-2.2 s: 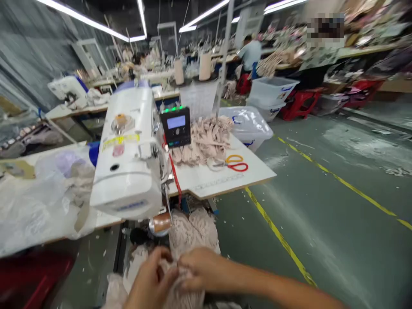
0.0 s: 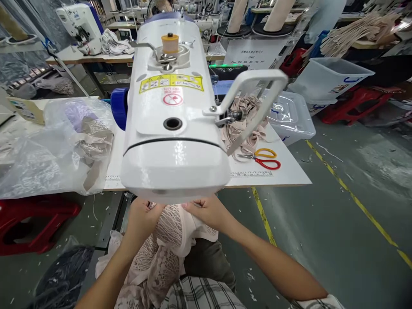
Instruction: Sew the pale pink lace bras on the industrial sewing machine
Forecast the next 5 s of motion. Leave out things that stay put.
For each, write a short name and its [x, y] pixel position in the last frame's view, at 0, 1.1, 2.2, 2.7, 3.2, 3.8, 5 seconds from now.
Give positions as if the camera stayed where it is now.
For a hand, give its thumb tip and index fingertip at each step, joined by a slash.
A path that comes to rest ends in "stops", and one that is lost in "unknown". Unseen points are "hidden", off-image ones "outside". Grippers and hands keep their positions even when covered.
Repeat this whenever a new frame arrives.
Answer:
pale pink lace bra: [174, 228] [214, 207] [197, 233] [212, 209] stops
pale pink lace bra: hidden hidden hidden [146, 283] [183, 305] [182, 254] [182, 227]
right hand: [182, 202]/[205, 209] [186, 196]/[200, 205] [223, 211]/[226, 205] [175, 257]/[175, 228] outside [189, 224]/[197, 230] [203, 228]/[206, 236]

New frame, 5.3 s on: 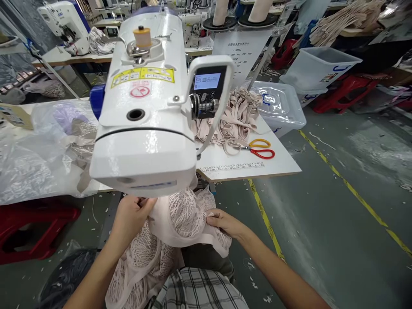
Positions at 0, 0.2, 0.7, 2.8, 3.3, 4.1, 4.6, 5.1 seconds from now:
pale pink lace bra: [180, 221] [188, 223] [183, 245] [174, 217] [187, 257] [166, 219] [173, 218] [179, 217]
left hand: [153, 197]/[146, 210] [155, 214]/[156, 207] [173, 227]/[157, 239] [152, 189]/[152, 197] [200, 260]/[196, 233] [155, 195]/[153, 203] [152, 211]/[146, 201] unknown
right hand: [206, 220]/[203, 227] [215, 219]/[211, 229] [190, 227]/[197, 235] [197, 201]/[188, 194] [188, 248]/[184, 249] [174, 193]/[183, 199] [184, 195]/[195, 203] [193, 199]/[197, 207]

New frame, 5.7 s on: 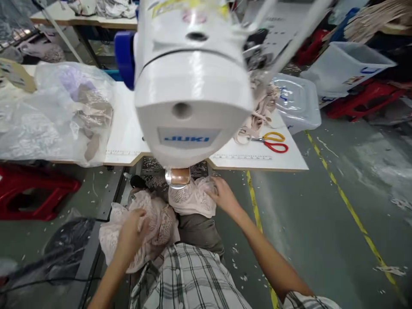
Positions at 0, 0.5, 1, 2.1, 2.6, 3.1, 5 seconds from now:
pale pink lace bra: [192, 197] [205, 191] [205, 191] [205, 191] [205, 191] [205, 191] hidden
pale pink lace bra: [153, 223] [140, 227] [180, 223] [180, 200] [178, 196] [187, 197] [180, 192]
left hand: [148, 218]/[148, 214] [131, 260]/[123, 277] [161, 204]/[168, 207] [168, 172]/[164, 175] [164, 170]/[161, 177] [162, 169]/[148, 179] [155, 153]/[159, 166]
right hand: [206, 189]/[209, 178] [157, 243]/[154, 210] [212, 268]/[220, 258] [188, 167]/[194, 180] unknown

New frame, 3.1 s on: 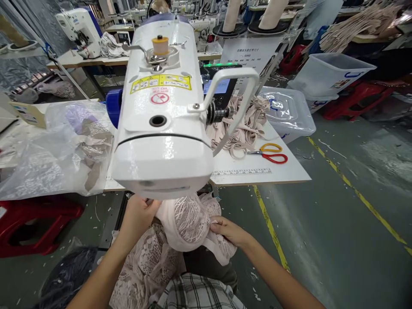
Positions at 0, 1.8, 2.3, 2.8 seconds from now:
pale pink lace bra: [187, 225] [177, 222] [175, 223] [178, 220]
left hand: [159, 197]/[145, 209] [150, 182]/[156, 194] [153, 183]/[149, 199] [162, 187]/[157, 194]
right hand: [209, 225]/[205, 234] [183, 194]/[189, 195] [194, 195]/[188, 182] [191, 207]/[185, 201]

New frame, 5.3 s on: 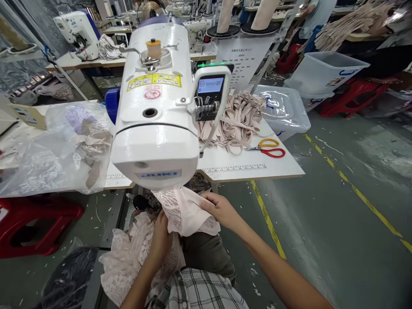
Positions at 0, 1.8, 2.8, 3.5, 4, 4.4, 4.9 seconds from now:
pale pink lace bra: [183, 213] [209, 207] stops
pale pink lace bra: hidden [207, 271] [180, 224] [182, 219] [197, 222] [192, 254] [175, 253]
right hand: [200, 200]/[201, 207] [220, 289]/[223, 266] [179, 189]/[187, 197] [201, 220]/[200, 226] [218, 225]/[220, 240] [197, 252]/[187, 249] [187, 179]/[186, 167]

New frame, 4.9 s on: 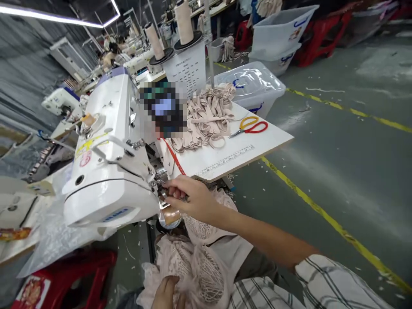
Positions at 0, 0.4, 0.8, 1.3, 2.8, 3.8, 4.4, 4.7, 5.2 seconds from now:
red thread snips on a ribbon: hidden hidden hidden hidden [198, 237] [174, 208] [236, 222] [210, 232] [195, 236]
right hand: [168, 201]/[164, 190] [167, 196]/[165, 199] [214, 237]/[217, 241] unknown

